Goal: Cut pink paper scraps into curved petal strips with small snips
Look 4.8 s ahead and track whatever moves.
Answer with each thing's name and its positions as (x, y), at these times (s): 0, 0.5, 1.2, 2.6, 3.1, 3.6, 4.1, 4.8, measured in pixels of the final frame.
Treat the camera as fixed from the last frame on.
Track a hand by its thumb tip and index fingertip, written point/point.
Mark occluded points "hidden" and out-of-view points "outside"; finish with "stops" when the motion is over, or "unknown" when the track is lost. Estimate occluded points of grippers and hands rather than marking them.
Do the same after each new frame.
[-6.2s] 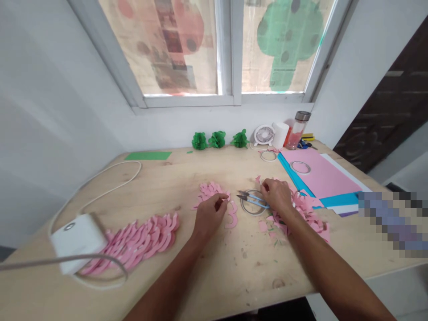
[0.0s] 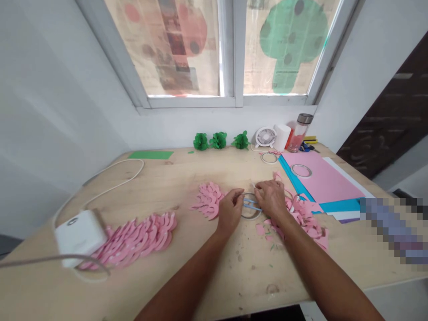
small blue-handled snips: (251, 204) (252, 207) (246, 201) (232, 211) (234, 211) (222, 225) (213, 221) (222, 218)
thin white tape roll: (250, 207) (251, 204) (249, 202) (244, 209) (241, 197) (230, 206) (223, 200) (222, 198)
left hand: (242, 197)/(244, 191) (248, 207)/(251, 199) (250, 203)/(243, 195) (244, 203)/(245, 199) (242, 201)/(245, 199) (230, 189)/(227, 192) (216, 183)/(214, 188) (220, 184)/(217, 190)
right hand: (256, 189)/(255, 190) (258, 187)/(255, 188) (256, 186)/(252, 188) (245, 199)/(241, 189) (248, 196)/(244, 186) (248, 201)/(243, 198) (229, 220)/(227, 219) (227, 220)/(222, 213)

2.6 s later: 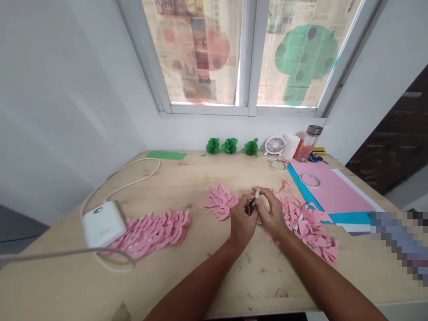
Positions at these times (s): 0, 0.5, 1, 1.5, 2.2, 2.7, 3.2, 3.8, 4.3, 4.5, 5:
small blue-handled snips: (250, 207) (253, 207) (243, 218) (237, 213) (241, 213) (242, 207) (268, 189) (279, 183) stops
thin white tape roll: (257, 209) (258, 197) (247, 204) (240, 198) (241, 195) (236, 193) (249, 206) (254, 220) (249, 231) (243, 232) (257, 230)
left hand: (256, 204)/(257, 200) (255, 202)/(257, 201) (244, 189)/(241, 193) (233, 183)/(230, 188) (236, 184)/(233, 189) (228, 181)/(228, 181) (245, 189)/(244, 193) (262, 202)/(259, 208) (260, 208)/(259, 211) (260, 209)/(260, 202) (264, 213)/(262, 205)
right hand: (257, 200)/(254, 190) (261, 198)/(257, 188) (261, 202)/(256, 199) (242, 219)/(240, 218) (240, 219)/(235, 212) (243, 215)/(238, 212) (269, 187)/(261, 189) (266, 189)/(267, 193) stops

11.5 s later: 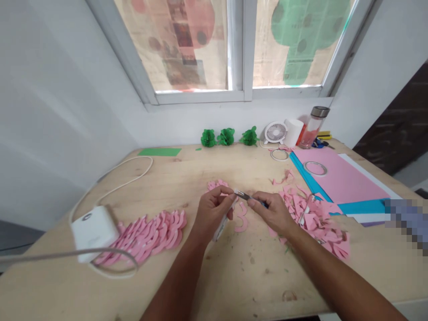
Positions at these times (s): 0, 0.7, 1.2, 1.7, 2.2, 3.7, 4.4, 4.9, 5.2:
left hand: (238, 196)/(235, 199) (237, 196)/(235, 200) (238, 198)/(235, 201) (237, 195)/(234, 199) (240, 198)/(238, 198) (243, 204)/(242, 205) stops
right hand: (248, 201)/(254, 213) (248, 201)/(254, 213) (248, 200)/(256, 212) (249, 200)/(253, 202) (247, 204)/(252, 205) (246, 208)/(250, 213) stops

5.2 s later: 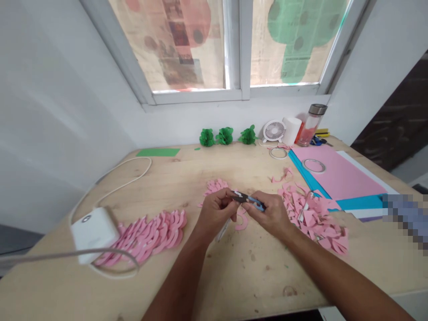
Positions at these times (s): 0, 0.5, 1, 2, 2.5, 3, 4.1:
small blue-handled snips: (247, 199) (247, 198) (253, 193) (276, 175) (272, 178) (271, 179) (276, 174)
thin white tape roll: (223, 230) (223, 230) (237, 225) (266, 198) (269, 197) (264, 192) (266, 198)
left hand: (242, 202)/(240, 203) (242, 202)/(241, 203) (248, 200)/(248, 196) (268, 193)/(261, 175) (260, 194)/(252, 175) (263, 198)/(250, 175) (245, 185)/(243, 186)
right hand: (244, 205)/(249, 209) (244, 205)/(250, 208) (252, 198)/(257, 199) (277, 176)/(275, 191) (272, 180)/(267, 190) (269, 182)/(266, 190) (275, 178)/(271, 188)

